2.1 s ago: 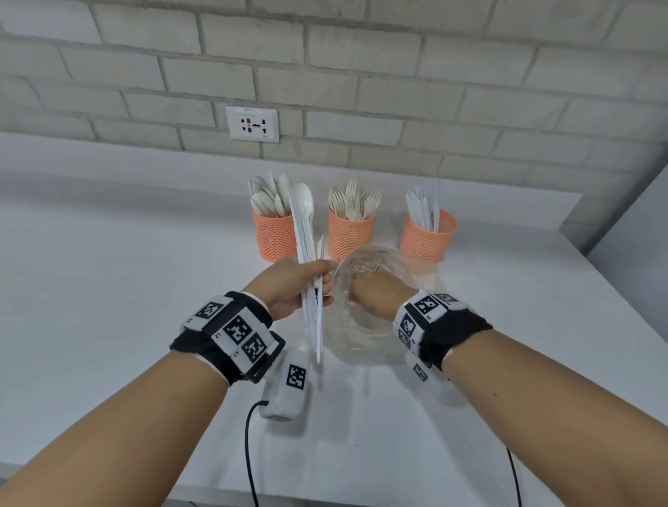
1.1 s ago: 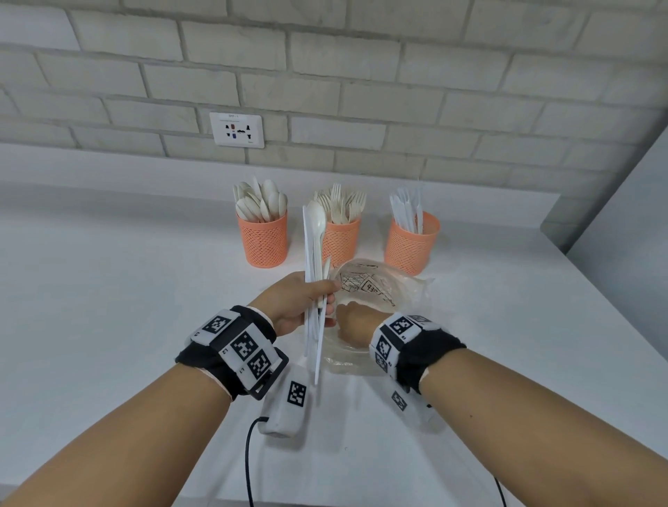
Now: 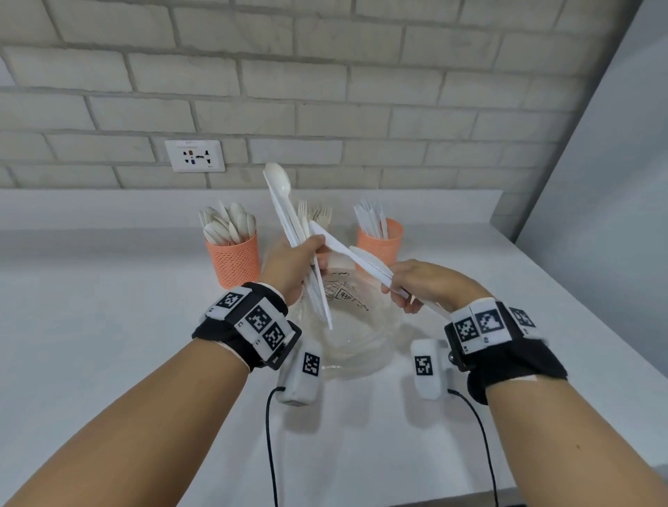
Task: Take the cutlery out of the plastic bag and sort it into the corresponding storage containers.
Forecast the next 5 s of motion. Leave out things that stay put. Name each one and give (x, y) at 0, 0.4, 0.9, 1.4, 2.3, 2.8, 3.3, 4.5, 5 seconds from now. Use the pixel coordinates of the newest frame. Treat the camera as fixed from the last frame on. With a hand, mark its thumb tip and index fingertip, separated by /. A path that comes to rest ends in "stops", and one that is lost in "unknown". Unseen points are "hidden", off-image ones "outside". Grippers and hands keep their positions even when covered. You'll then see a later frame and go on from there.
bunch of white plastic cutlery: (300, 246) (317, 240) (326, 225) (324, 227) (312, 214) (302, 211) (307, 212) (333, 216) (323, 220)
white plastic knife: (371, 264) (365, 268) (411, 164) (378, 219) hidden hidden hidden hidden hidden
pair of white plastic knives: hidden hidden hidden hidden (348, 211) (338, 205) (325, 222) (364, 217) (367, 212)
left hand: (323, 240)/(324, 242) (340, 241)/(335, 236) (351, 213)/(351, 217) (348, 212)/(351, 214) (332, 202)/(344, 208) (326, 203)/(338, 204) (327, 197)/(341, 216) (341, 212)/(338, 210) (330, 214)/(328, 213)
right hand: (394, 288)/(384, 293) (344, 260)/(334, 258) (403, 171)/(395, 169) (377, 202)/(370, 190) (347, 217)/(341, 222) (341, 213)/(331, 207) (323, 234)/(323, 231) (367, 222)/(364, 231) (367, 220)/(365, 222)

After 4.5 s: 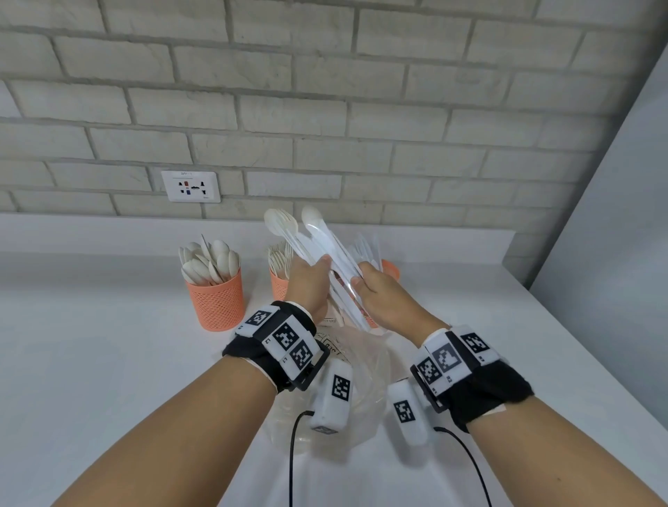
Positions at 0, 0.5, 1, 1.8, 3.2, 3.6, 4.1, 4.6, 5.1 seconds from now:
bunch of white plastic cutlery: (318, 261) (309, 264) (312, 262) (301, 238) (288, 256) (284, 257) (289, 264) (285, 257) (307, 258)
pair of white plastic knives: (350, 267) (355, 260) (387, 211) hidden hidden hidden hidden hidden hidden
few white plastic knives: hidden hidden hidden hidden (326, 267) (314, 275) (325, 264) (315, 249) (334, 252)
left hand: (327, 258)/(325, 254) (316, 258)/(316, 256) (326, 236)/(325, 248) (316, 225)/(318, 231) (295, 233)/(303, 236) (297, 245)/(302, 248) (306, 240)/(308, 247) (300, 245)/(300, 250) (314, 237)/(326, 246)
right hand: (352, 272)/(349, 281) (354, 268)/(353, 270) (381, 225)/(376, 219) (315, 273)/(321, 255) (323, 278)/(313, 290) (302, 291)/(301, 285) (317, 274)/(307, 300) (309, 271)/(312, 267) (320, 279)/(324, 281)

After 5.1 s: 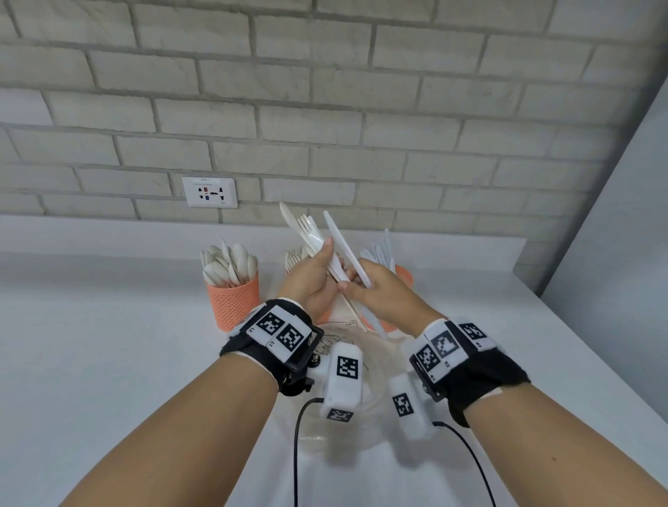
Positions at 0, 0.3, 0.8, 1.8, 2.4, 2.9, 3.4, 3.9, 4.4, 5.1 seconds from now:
bunch of white plastic cutlery: (326, 261) (331, 262) (334, 268) (329, 264) (315, 267) (311, 268) (296, 276) (287, 281) (276, 283) (271, 279)
few white plastic knives: (352, 256) (358, 264) (374, 275) (423, 197) hidden hidden hidden hidden hidden hidden
white plastic fork: (326, 253) (334, 253) (338, 259) (337, 252) (322, 255) (319, 257) (286, 266) (279, 270) (269, 274) (271, 269)
left hand: (333, 241)/(344, 250) (344, 244)/(355, 245) (349, 251)/(359, 253) (346, 248)/(349, 246) (332, 251)/(335, 252) (341, 254)/(339, 252) (313, 266)/(324, 267) (294, 248)/(314, 250) (278, 247)/(304, 249) (287, 251)/(297, 253)
right hand: (338, 282)/(342, 284) (353, 268)/(351, 286) (359, 268)/(354, 282) (412, 206)/(408, 209) (385, 242)/(389, 223) (334, 222)/(328, 220) (301, 237)/(315, 215) (304, 244)/(295, 235) (269, 261)/(265, 268) (287, 260)/(266, 278)

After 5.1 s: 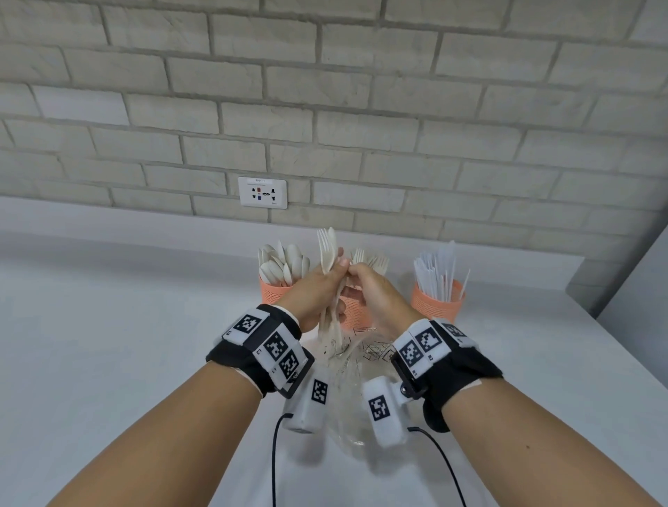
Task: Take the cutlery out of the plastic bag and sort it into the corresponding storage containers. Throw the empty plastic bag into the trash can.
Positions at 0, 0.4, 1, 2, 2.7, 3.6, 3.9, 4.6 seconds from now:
clear plastic bag: (353, 389) (353, 389) (353, 389) (353, 389) (353, 389) (353, 389) (353, 389) (408, 412)
bunch of white plastic cutlery: (331, 282) (327, 269) (309, 273) (316, 270) (310, 224) hidden hidden hidden
white plastic fork: (331, 272) (337, 256) (380, 247) hidden hidden hidden hidden hidden
left hand: (349, 255)/(356, 258) (344, 268)/(340, 252) (330, 269)/(327, 263) (326, 278)/(317, 266) (298, 291)/(249, 240) (299, 291)/(255, 245) (272, 270)/(241, 229) (374, 431)/(354, 347)
right hand: (349, 264)/(327, 280) (338, 236)/(336, 238) (398, 225)/(385, 201) (325, 235)/(315, 240) (323, 195)/(313, 187) (272, 253)/(281, 235) (291, 251)/(292, 235) (431, 423)/(429, 429)

